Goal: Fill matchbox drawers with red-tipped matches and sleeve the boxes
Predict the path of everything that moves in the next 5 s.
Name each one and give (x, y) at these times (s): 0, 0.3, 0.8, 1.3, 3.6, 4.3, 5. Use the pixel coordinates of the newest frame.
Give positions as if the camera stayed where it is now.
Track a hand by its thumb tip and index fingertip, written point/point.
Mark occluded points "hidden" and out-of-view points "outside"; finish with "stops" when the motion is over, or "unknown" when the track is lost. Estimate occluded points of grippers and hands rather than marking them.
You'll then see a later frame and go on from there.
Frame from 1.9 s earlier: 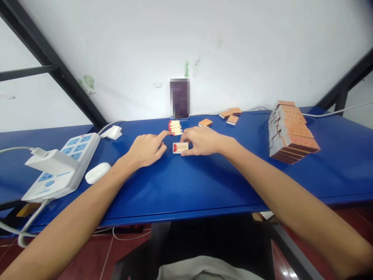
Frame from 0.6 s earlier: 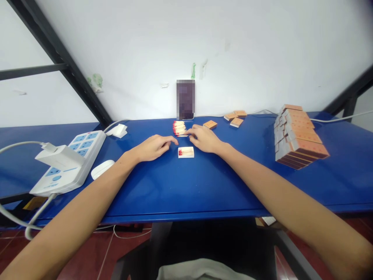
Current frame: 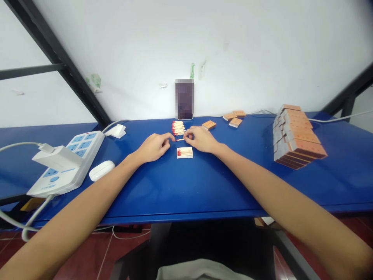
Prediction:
left hand: (169, 144)/(175, 144) (169, 142)/(173, 143) (167, 136)/(169, 138) (170, 141)/(169, 138) (197, 141)/(203, 140) (169, 139)/(173, 136) (171, 139)/(175, 135)

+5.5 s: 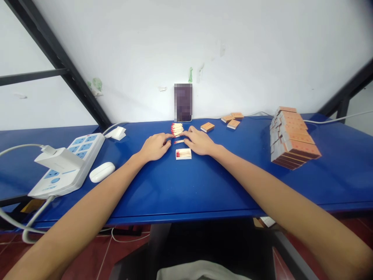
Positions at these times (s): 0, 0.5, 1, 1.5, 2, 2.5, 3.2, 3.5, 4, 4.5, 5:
left hand: (171, 141)/(174, 138) (170, 142)/(175, 141) (170, 141)/(175, 138) (170, 142)/(175, 139) (170, 142)/(175, 137) (170, 142)/(175, 138) (170, 142)/(176, 139) (170, 141)/(176, 138) (178, 143)/(177, 140) stops
right hand: (185, 139)/(180, 136) (186, 138)/(180, 139) (185, 138)/(179, 137) (186, 137)/(180, 138) (186, 137)/(180, 136) (187, 137)/(181, 135) (189, 136)/(184, 137) (188, 137)/(184, 140) (182, 142)/(181, 142) (183, 143)/(184, 145) (182, 143)/(184, 143)

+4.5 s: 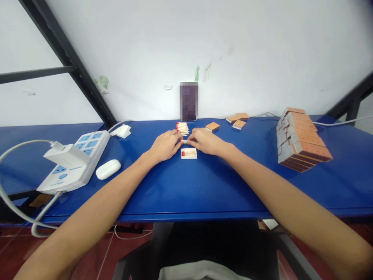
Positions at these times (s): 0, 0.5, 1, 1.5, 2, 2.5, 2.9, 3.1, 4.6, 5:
small bunch of red-tipped matches: (185, 142) (185, 139) (187, 140) (189, 147) (187, 150) (189, 150) (187, 150) (187, 149) hidden hidden
left hand: (182, 141)/(181, 143) (183, 142)/(180, 142) (182, 143)/(181, 143) (187, 149)/(182, 153) (175, 143)/(179, 143) (178, 147)/(181, 150) (175, 145)/(178, 148) (173, 145)/(178, 146) (183, 145)/(182, 144) (185, 146)/(180, 148)
right hand: (187, 142)/(188, 144) (187, 141)/(188, 142) (188, 141)/(191, 143) (191, 148)/(195, 151) (192, 151)/(194, 154) (190, 152)/(189, 150) (192, 151)/(193, 153) (192, 148)/(188, 149) stops

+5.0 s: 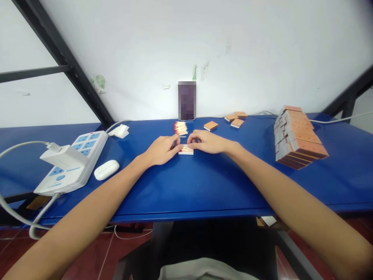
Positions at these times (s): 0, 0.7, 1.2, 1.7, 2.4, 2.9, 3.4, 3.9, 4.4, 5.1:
left hand: (184, 145)/(179, 148) (185, 155)/(181, 150) (187, 155)/(180, 149) (187, 156)/(180, 150) (172, 141)/(176, 137) (172, 143)/(179, 136) stops
right hand: (189, 146)/(189, 147) (189, 146)/(192, 148) (188, 145)/(191, 148) (188, 147)/(192, 149) (190, 138)/(182, 137) (189, 137)/(183, 134) (188, 138)/(185, 137) (189, 137)/(186, 138) (190, 137)/(188, 138) (189, 136)/(185, 135)

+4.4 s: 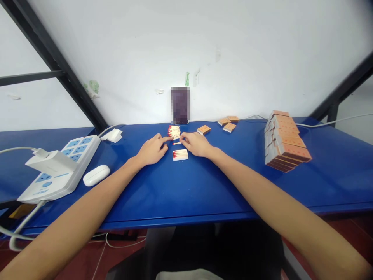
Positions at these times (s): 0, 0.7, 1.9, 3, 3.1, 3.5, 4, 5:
small bunch of red-tipped matches: (177, 144) (177, 144) (177, 144) (177, 144) (177, 144) (176, 144) (178, 145) (179, 152)
left hand: (167, 145)/(172, 140) (167, 145)/(172, 142) (169, 145)/(173, 140) (169, 145)/(173, 140) (169, 144)/(173, 140) (170, 144)/(173, 143) (170, 145)/(173, 145) (174, 147)/(179, 143)
right hand: (183, 141)/(181, 143) (182, 140)/(178, 139) (184, 139)/(177, 138) (183, 141)/(177, 140) (182, 141)/(177, 140) (180, 142)/(178, 144) (182, 144)/(183, 146) (184, 153)/(188, 159)

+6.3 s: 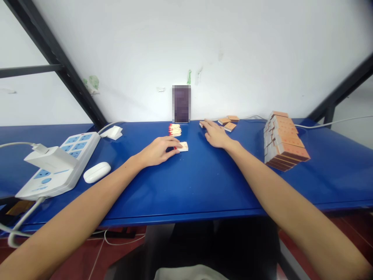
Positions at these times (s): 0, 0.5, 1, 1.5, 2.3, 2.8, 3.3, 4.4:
white matchbox drawer: (181, 147) (177, 144) (180, 149) (176, 148) (173, 148) (175, 146) (174, 146) (173, 149)
orange matchbox sleeve: (203, 124) (196, 137) hidden hidden hidden (196, 143) (195, 143) (181, 148)
left hand: (180, 151)/(184, 149) (177, 149)/(181, 139) (178, 154)/(184, 144) (174, 153)/(183, 141) (172, 153)/(172, 145) (176, 151)/(176, 144) (174, 151)/(172, 144) (177, 150)/(178, 140)
right hand: (207, 133)/(201, 123) (195, 141)/(185, 133) (187, 143)/(183, 145) (184, 145)/(183, 146) (180, 143)/(182, 147) (190, 136)/(191, 134) (191, 150)/(191, 145) (176, 154)/(173, 149)

